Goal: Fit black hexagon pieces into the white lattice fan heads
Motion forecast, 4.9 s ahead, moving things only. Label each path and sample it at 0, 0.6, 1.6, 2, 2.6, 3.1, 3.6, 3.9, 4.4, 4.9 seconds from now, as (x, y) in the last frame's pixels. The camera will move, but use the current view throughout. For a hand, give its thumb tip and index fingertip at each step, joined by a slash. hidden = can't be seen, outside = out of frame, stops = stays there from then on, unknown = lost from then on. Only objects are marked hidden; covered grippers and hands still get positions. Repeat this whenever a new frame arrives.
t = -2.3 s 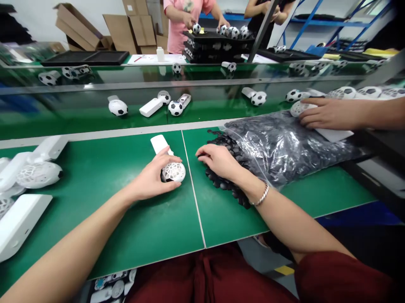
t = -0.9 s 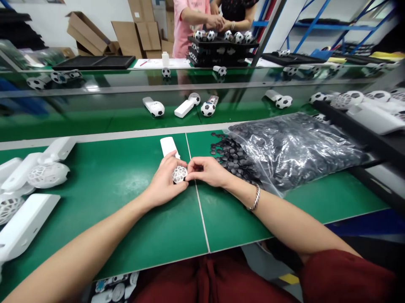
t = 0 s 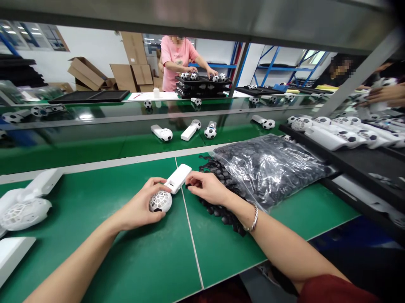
white soccer-ball handheld fan: (170, 190) (167, 193) (162, 145) (175, 133) stops
white soccer-ball handheld fan: (162, 133) (162, 133) (162, 133) (208, 124) (212, 152) (155, 220) (151, 222) (151, 221) (159, 219) (152, 219)
small black hexagon piece: hidden hidden hidden hidden hidden (192, 185) (175, 210) (173, 212) (173, 210) (165, 213)
left hand: (161, 212)/(172, 194) (162, 213)/(173, 195) (157, 160)/(158, 152) (202, 137)/(203, 122) (186, 184)/(189, 164) (172, 227)/(175, 192) (176, 216)/(172, 185) (175, 214)/(173, 187) (168, 214)/(169, 189) (155, 211)/(174, 190)
right hand: (191, 188)/(186, 187) (181, 195)/(181, 195) (200, 189)/(202, 178) (205, 184)/(203, 184) (199, 183)/(197, 185) (194, 185)/(192, 187) (176, 213)/(177, 211) (174, 213)/(178, 203) (191, 198)/(190, 194) (194, 200)/(194, 200)

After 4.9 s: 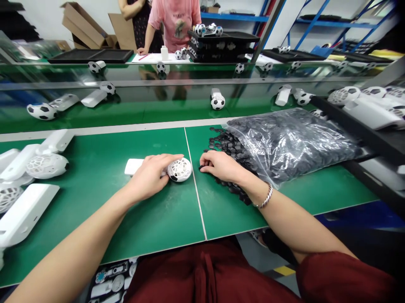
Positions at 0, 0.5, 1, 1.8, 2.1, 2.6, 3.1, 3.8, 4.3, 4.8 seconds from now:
white soccer-ball handheld fan: (166, 169) (167, 166) (166, 167) (172, 165) (174, 162) (174, 162) (174, 160) (177, 161) (179, 160) (181, 163)
small black hexagon piece: hidden hidden hidden hidden hidden (190, 169) (185, 176) (179, 180) (170, 177) hidden
left hand: (164, 175)/(183, 158) (173, 181)/(184, 157) (188, 183)/(184, 158) (187, 186)/(186, 161) (180, 187)/(185, 159) (181, 187)/(186, 162) (187, 181)/(188, 166) (179, 185)/(184, 166) (174, 182)/(183, 163) (175, 182)/(183, 165)
right hand: (203, 169)/(203, 169) (189, 175)/(185, 177) (186, 177)/(188, 178) (202, 158)/(202, 156) (199, 163)/(197, 162) (194, 173)/(192, 174) (186, 178)/(189, 177) (209, 156)/(204, 155) (197, 161)/(193, 163) (185, 176)/(184, 175)

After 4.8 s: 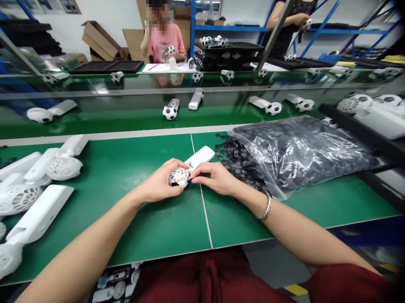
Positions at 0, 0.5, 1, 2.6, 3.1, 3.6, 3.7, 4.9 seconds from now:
white soccer-ball handheld fan: (189, 169) (188, 170) (189, 171) (141, 106) stops
white soccer-ball handheld fan: (51, 111) (51, 111) (51, 111) hidden (157, 161) (181, 167) (182, 178) (181, 172)
small black hexagon piece: hidden hidden hidden hidden (211, 161) (204, 161) (205, 160) (191, 174)
right hand: (192, 182)/(190, 181) (189, 183)/(191, 182) (189, 181)/(191, 179) (229, 161)/(224, 162) (212, 163)/(210, 165) (206, 162)/(205, 163) (207, 162)/(206, 162) (192, 175)/(197, 166)

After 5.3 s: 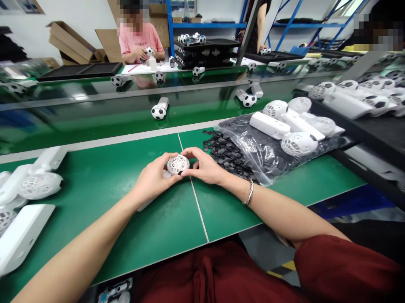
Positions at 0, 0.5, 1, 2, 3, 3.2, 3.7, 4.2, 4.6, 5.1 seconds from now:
white soccer-ball handheld fan: (170, 172) (169, 173) (161, 172) (159, 171) (167, 165) (166, 164) (167, 166) (171, 165) (171, 159) (173, 164)
small black hexagon piece: (180, 173) (180, 173) (170, 178) hidden hidden hidden hidden hidden hidden hidden
left hand: (182, 176)/(179, 158) (177, 177)/(176, 157) (162, 177)/(176, 157) (183, 180)/(178, 161) (183, 182)/(179, 160) (177, 187)/(179, 161) (184, 187)/(183, 168) (183, 185)/(184, 171) (179, 181)/(178, 162) (172, 186)/(179, 166)
right hand: (181, 175)/(182, 157) (200, 147)/(200, 145) (199, 152)/(197, 154) (180, 178)/(182, 174) (199, 172)/(199, 174) (197, 168)/(194, 169) (182, 180)/(179, 181) (180, 177)/(187, 173) (201, 162)/(200, 160) (199, 158)/(192, 158)

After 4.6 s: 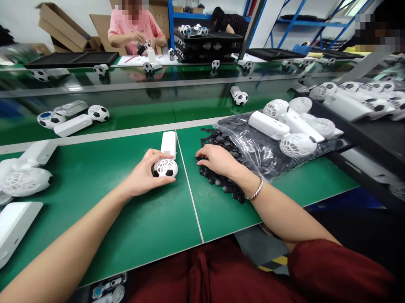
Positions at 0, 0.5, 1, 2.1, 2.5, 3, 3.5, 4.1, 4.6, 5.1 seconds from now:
white soccer-ball handheld fan: (167, 158) (168, 164) (170, 165) (171, 105) (129, 112) stops
white soccer-ball handheld fan: (13, 231) (13, 231) (13, 231) (13, 231) outside (63, 225) (157, 174) (161, 175) (156, 177) (155, 175)
small black hexagon piece: hidden hidden hidden hidden hidden hidden hidden (183, 168) (173, 176) (173, 174)
left hand: (175, 180)/(174, 160) (168, 185)/(175, 164) (167, 185)/(176, 165) (191, 122)/(176, 92) (6, 260)/outside (102, 222)/(92, 197) (173, 179)/(168, 152) (176, 178)/(171, 148) (175, 178)/(170, 153) (173, 177)/(171, 155)
right hand: (199, 160)/(197, 158) (196, 157)/(189, 156) (181, 172)/(180, 171) (194, 151)/(196, 146) (206, 168)/(204, 163) (196, 166)/(191, 165) (199, 166)/(195, 168) (186, 170)/(184, 171) (175, 177)/(177, 177) (175, 171)/(181, 169)

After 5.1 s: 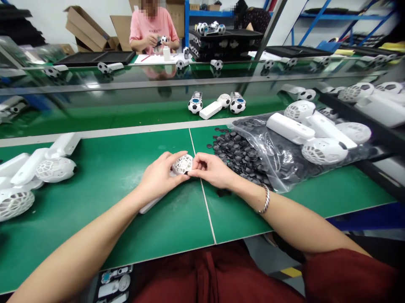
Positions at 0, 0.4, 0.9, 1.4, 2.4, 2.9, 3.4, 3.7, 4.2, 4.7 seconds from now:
white soccer-ball handheld fan: (172, 173) (168, 171) (170, 165) (169, 166) (169, 165) (172, 166) (174, 164) (176, 164) (177, 161) (180, 162)
small black hexagon piece: (188, 173) (179, 175) (173, 174) (176, 174) hidden hidden hidden hidden hidden hidden
small black hexagon piece: hidden hidden (193, 173) (192, 170) (188, 172) (190, 173) (181, 180) hidden hidden hidden
small black hexagon piece: hidden hidden hidden hidden hidden hidden (201, 154) (191, 177) (188, 176) (182, 178)
left hand: (188, 175)/(185, 153) (170, 173)/(183, 153) (166, 171)/(187, 156) (180, 177)/(186, 154) (191, 175)/(185, 156) (193, 180)/(187, 157) (187, 184)/(189, 162) (183, 187)/(192, 167) (189, 181)/(191, 168) (188, 185)/(189, 167)
right hand: (190, 170)/(195, 169) (200, 167)/(198, 166) (194, 172)/(194, 173) (195, 171)/(194, 172) (190, 172)/(194, 172) (205, 144)/(206, 144) (203, 157)/(201, 156) (194, 178)/(193, 179) (186, 176)/(194, 172) (203, 155)/(203, 151)

